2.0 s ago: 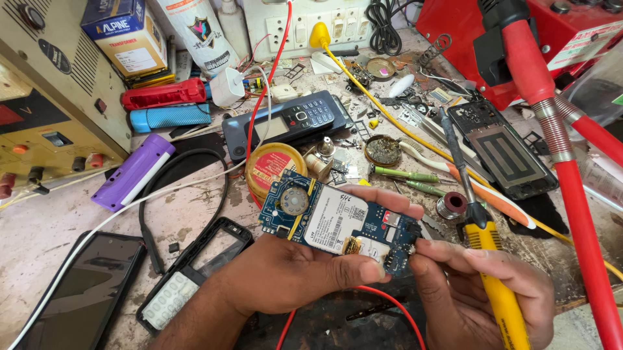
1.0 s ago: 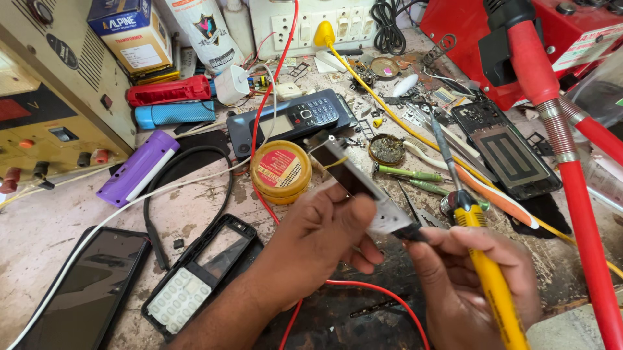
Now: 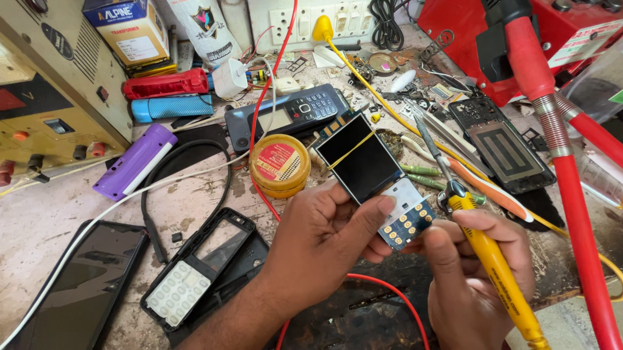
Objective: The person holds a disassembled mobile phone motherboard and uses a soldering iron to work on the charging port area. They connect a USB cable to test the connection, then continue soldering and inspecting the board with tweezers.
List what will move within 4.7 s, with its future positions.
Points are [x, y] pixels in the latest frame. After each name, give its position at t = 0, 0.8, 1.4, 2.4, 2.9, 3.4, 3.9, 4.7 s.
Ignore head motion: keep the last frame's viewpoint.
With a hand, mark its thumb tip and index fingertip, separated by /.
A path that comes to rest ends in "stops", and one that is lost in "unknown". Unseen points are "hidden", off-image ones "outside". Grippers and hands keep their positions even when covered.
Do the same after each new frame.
blue phone motherboard with screen: [371, 180] [363, 180] [346, 190] [349, 190] [348, 189] [348, 187] [347, 169] [338, 166]
yellow soldering iron: [469, 219] [476, 221] [511, 288] [484, 288] [483, 286] [483, 289] [552, 281] [589, 29]
left hand: [385, 206]/[392, 213] [374, 194]/[386, 202] [353, 208]/[343, 225] [357, 209]/[338, 223] [356, 208]/[340, 221] [356, 206]/[346, 217] [351, 182]/[363, 190] [345, 190]/[347, 162]
right hand: [435, 232]/[464, 217] [472, 248]/[487, 216] [544, 289]/[527, 291] [503, 290]/[509, 290] [498, 298]/[507, 283] [490, 298]/[502, 280] [592, 313]/[560, 283] [566, 30]/[567, 33]

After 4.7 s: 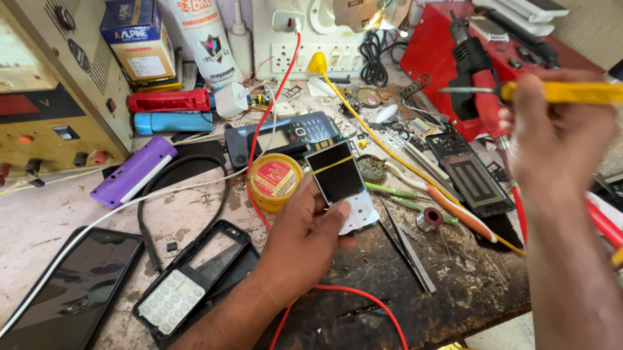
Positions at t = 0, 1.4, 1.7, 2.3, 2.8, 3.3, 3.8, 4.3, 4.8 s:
blue phone motherboard with screen: [342, 185] [335, 217] [331, 217] [302, 193] [293, 186] [297, 186] [302, 192] [314, 202] [317, 200]
yellow soldering iron: [540, 91] [455, 89] stops
red USB cable: [249, 192] [249, 192] [249, 192] [249, 192] [249, 192] [249, 192] [299, 279] stops
left hand: [348, 206]/[350, 182] [346, 200]/[379, 186] [300, 187]/[376, 185] [241, 165]/[340, 163] [229, 156]/[330, 156] [237, 156]/[330, 162] [265, 154]/[330, 184] [303, 160]/[332, 198] [300, 159]/[336, 192]
right hand: [528, 87]/[529, 89] [404, 247]/[412, 234] [401, 247]/[406, 236] [402, 246]/[407, 235] [404, 247]/[410, 235] [364, 267]/[369, 250] [376, 251]/[377, 243] [377, 246]/[385, 220] [363, 268]/[359, 240]

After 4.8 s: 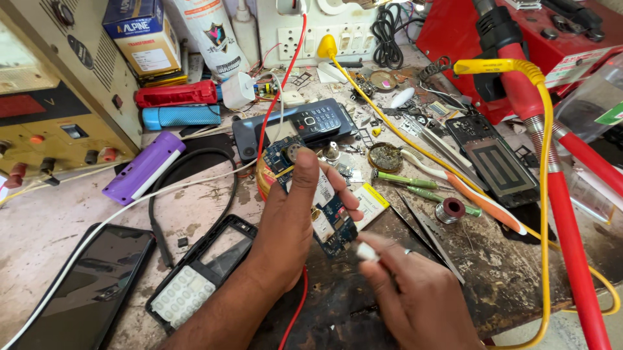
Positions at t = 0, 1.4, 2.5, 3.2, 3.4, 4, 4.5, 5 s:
blue phone motherboard with screen: [318, 196] [300, 203] [312, 195] [337, 180] [336, 185] [337, 187] [334, 182] [329, 183]
red USB cable: [305, 280] [242, 200] [244, 199] [257, 197] [257, 193] [262, 193] [251, 195] [247, 196]
left hand: [297, 154]/[338, 187] [305, 169]/[339, 197] [333, 179]/[341, 181] [364, 199]/[353, 170] [367, 198]/[348, 170] [362, 204]/[350, 174] [370, 204]/[352, 183] [367, 201]/[352, 180]
right hand: [371, 265]/[366, 235] [363, 262]/[372, 242] [358, 253]/[373, 232] [378, 234]/[377, 233] [375, 234]/[375, 223] [374, 240]/[378, 221] [374, 241]/[375, 221] [368, 240]/[373, 240]

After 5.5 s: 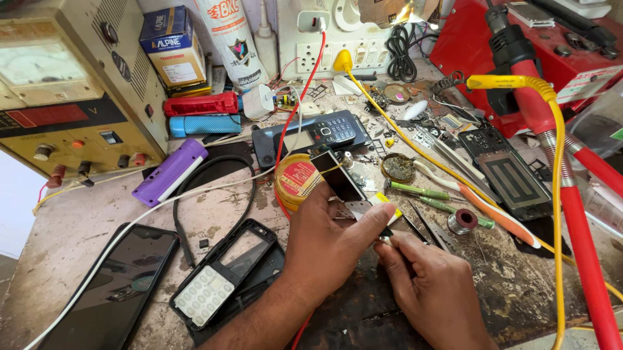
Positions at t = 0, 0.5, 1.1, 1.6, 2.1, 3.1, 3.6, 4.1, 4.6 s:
blue phone motherboard with screen: [349, 192] [351, 192] [351, 193] [352, 192] [345, 186] [332, 176] [331, 172] [329, 170] [327, 167]
red USB cable: [278, 199] [280, 198] [279, 200] [280, 198] [281, 195] [271, 187] [273, 185] [275, 181] [275, 179]
left hand: [386, 207]/[371, 189] [387, 209]/[372, 190] [387, 212]/[371, 191] [386, 212]/[372, 190] [380, 200]/[360, 180] [374, 187]/[346, 172] [371, 181]/[347, 173] [367, 180]/[347, 165] [366, 176]/[345, 162]
right hand: [383, 251]/[392, 242] [385, 251]/[391, 245] [386, 250]/[388, 246] [386, 250]/[388, 246] [398, 240]/[398, 224] [330, 44]/[343, 8] [321, 34]/[321, 37] [311, 22]/[314, 36] [313, 2]/[316, 18]

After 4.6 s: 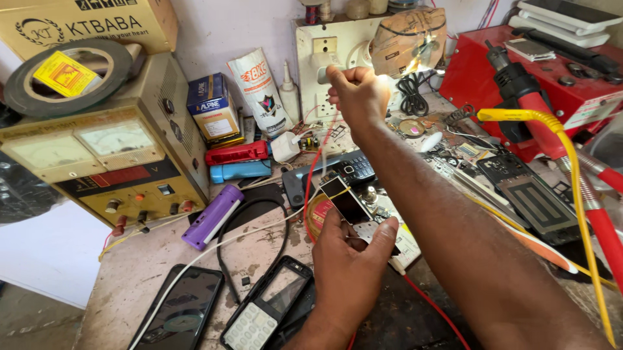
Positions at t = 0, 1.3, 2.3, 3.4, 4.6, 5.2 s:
left hand: [391, 221]/[371, 208] [400, 222]/[376, 212] [402, 228]/[375, 225] [400, 227]/[377, 222] [393, 228]/[368, 209] [396, 223]/[370, 207]
right hand: [332, 73]/[335, 84] [332, 54]/[310, 76] [341, 68]/[347, 72] [340, 65]/[339, 71] [332, 92]/[348, 88] [350, 98]/[355, 99]

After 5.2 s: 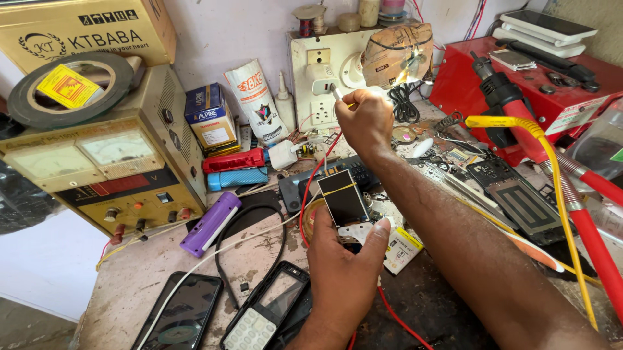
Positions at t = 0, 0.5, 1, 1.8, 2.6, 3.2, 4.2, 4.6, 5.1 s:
blue phone motherboard with screen: [349, 212] [344, 210] [340, 208] [340, 202] [353, 204] [357, 212] [354, 209] [349, 209] [346, 202]
red USB cable: [303, 228] [302, 227] [304, 217] [303, 208] [317, 196] stops
left hand: [384, 222]/[360, 207] [379, 221]/[355, 202] [375, 217]/[350, 200] [375, 212]/[351, 196] [390, 216]/[366, 200] [394, 225]/[371, 209] [391, 226]/[368, 198] [385, 227]/[362, 195] [383, 217]/[358, 187]
right hand: [340, 103]/[344, 104] [332, 98]/[337, 101] [327, 90]/[337, 92] [306, 94]/[309, 71] [329, 60]/[304, 82] [322, 73]/[299, 78] [338, 74]/[332, 67] [333, 76]/[331, 72] [335, 73]/[333, 79]

